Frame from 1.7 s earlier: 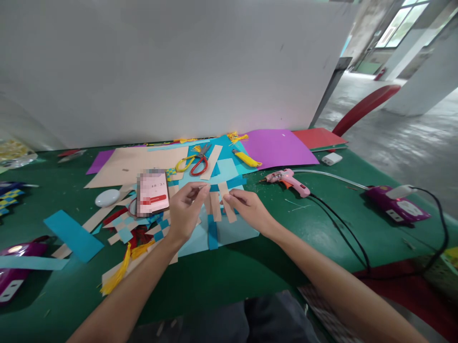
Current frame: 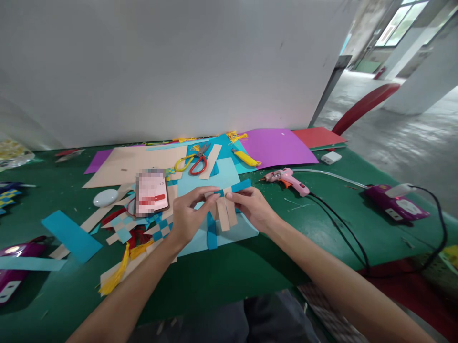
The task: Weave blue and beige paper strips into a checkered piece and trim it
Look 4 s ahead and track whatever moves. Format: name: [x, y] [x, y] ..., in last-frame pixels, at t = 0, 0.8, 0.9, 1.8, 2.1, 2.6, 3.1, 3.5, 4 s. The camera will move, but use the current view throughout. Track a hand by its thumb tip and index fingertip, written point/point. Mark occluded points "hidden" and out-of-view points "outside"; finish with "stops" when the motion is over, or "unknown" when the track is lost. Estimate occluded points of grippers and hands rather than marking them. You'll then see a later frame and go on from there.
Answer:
left hand: [216, 196]/[218, 190] [219, 198]/[218, 190] [219, 198]/[217, 189] [212, 192]/[213, 198] [213, 192]/[212, 199] [211, 190]/[213, 191] [212, 191]/[215, 190] [218, 194]/[218, 185] [218, 195]/[221, 189]
right hand: [227, 196]/[227, 197] [227, 197]/[225, 193] [226, 198]/[227, 196] [221, 202]/[226, 206] [219, 205]/[225, 209] [226, 195]/[229, 201] [225, 198]/[225, 196] [233, 190]/[235, 192] [232, 192]/[236, 196]

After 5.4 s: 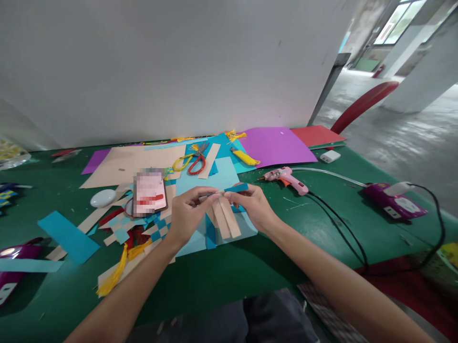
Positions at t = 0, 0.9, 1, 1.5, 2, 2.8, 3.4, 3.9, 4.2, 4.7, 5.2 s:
woven beige and blue paper strips: [225, 212] [223, 201] [223, 201] [217, 196] [221, 198] [224, 200] [224, 210] [225, 191] [229, 196] stops
left hand: [218, 195]/[216, 191] [231, 206]/[234, 200] [232, 209]/[235, 200] [229, 202]/[231, 191] [232, 206]/[233, 198] [234, 209]/[236, 205] [218, 190]/[230, 190] [214, 189]/[227, 186] [219, 193]/[232, 192] [220, 193]/[231, 193] [228, 204]/[230, 198]
right hand: [226, 195]/[230, 199] [233, 187]/[237, 193] [233, 187]/[237, 193] [231, 188]/[231, 188] [234, 184]/[234, 193] [223, 199]/[220, 201] [226, 199]/[216, 196] [247, 181]/[242, 165] [243, 177]/[238, 185] [238, 183]/[240, 190] [240, 182]/[242, 188]

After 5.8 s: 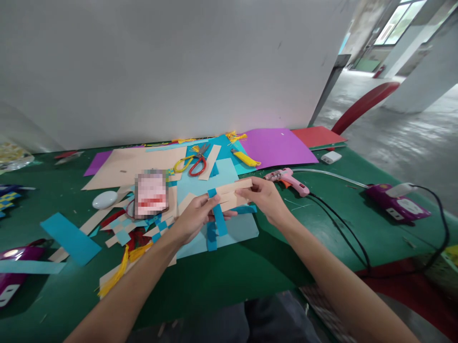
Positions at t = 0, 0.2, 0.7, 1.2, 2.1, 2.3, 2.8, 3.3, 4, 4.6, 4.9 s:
left hand: [223, 196]/[224, 200] [221, 194]/[222, 201] [221, 193]/[225, 198] [219, 192]/[224, 195] [222, 195]/[226, 199] [222, 196]/[226, 201] [223, 197]/[227, 202] [225, 201]/[221, 184] [225, 204]/[222, 186] [225, 202]/[222, 185] [222, 199]/[219, 183]
right hand: [238, 191]/[237, 188] [239, 189]/[237, 185] [241, 186]/[241, 174] [238, 193]/[241, 173] [239, 193]/[236, 184] [240, 189]/[239, 192] [240, 187]/[238, 192] [242, 188]/[243, 191] [242, 185]/[242, 187] [245, 183]/[243, 185] [238, 195]/[241, 178]

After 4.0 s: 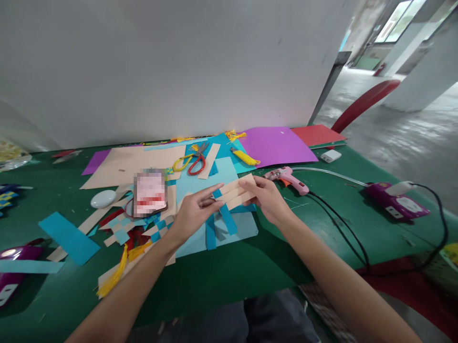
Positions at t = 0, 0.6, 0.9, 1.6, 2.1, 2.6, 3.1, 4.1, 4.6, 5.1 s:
woven beige and blue paper strips: [233, 195] [233, 195] [230, 192] [230, 191] [231, 194] [232, 196] [231, 194] [220, 186] [221, 188] [230, 216]
folded blue paper strip: [244, 209] [244, 209] [244, 209] [244, 209] [244, 209] [244, 209] [244, 209] [233, 209] [244, 220] [251, 180]
left hand: [224, 203]/[221, 184] [224, 201]/[221, 184] [221, 198]/[218, 182] [219, 195]/[217, 183] [219, 195]/[218, 183] [221, 197]/[221, 185] [217, 193]/[217, 186] [209, 186]/[209, 182] [210, 188]/[209, 189] [222, 208]/[219, 214]
right hand: [241, 184]/[241, 186] [244, 181]/[242, 184] [237, 194]/[240, 177] [240, 190]/[243, 171] [242, 186]/[238, 180] [240, 185]/[239, 186] [239, 187]/[240, 188] [229, 213]/[228, 208] [235, 207]/[236, 208] [257, 171]/[261, 175]

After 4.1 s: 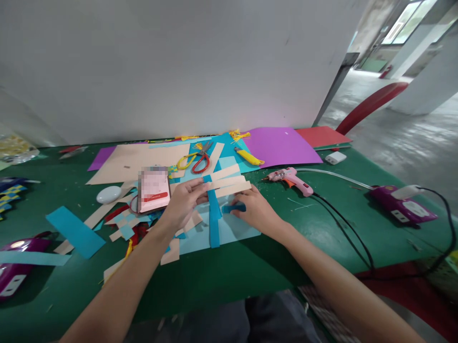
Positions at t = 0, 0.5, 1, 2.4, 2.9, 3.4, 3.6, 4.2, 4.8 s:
woven beige and blue paper strips: [225, 184] [226, 187] [235, 214] [236, 225] [236, 226] [236, 225] [235, 223] [234, 222] [233, 218]
folded blue paper strip: [238, 208] [248, 219] [256, 179] [246, 191] [250, 187] [244, 193] [244, 193] stops
left hand: [215, 184]/[214, 181] [216, 185]/[214, 187] [227, 206]/[224, 212] [231, 212]/[227, 220] [230, 212]/[230, 217] [230, 214]/[228, 218] [230, 213]/[229, 215] [229, 213]/[228, 210] [227, 209]/[225, 206]
right hand: [233, 212]/[232, 206] [239, 206]/[240, 207] [262, 170]/[267, 174] [243, 188]/[245, 182] [245, 186]/[247, 181] [240, 192]/[248, 192] [241, 190]/[245, 191] [241, 195]/[242, 189] [239, 196]/[245, 196]

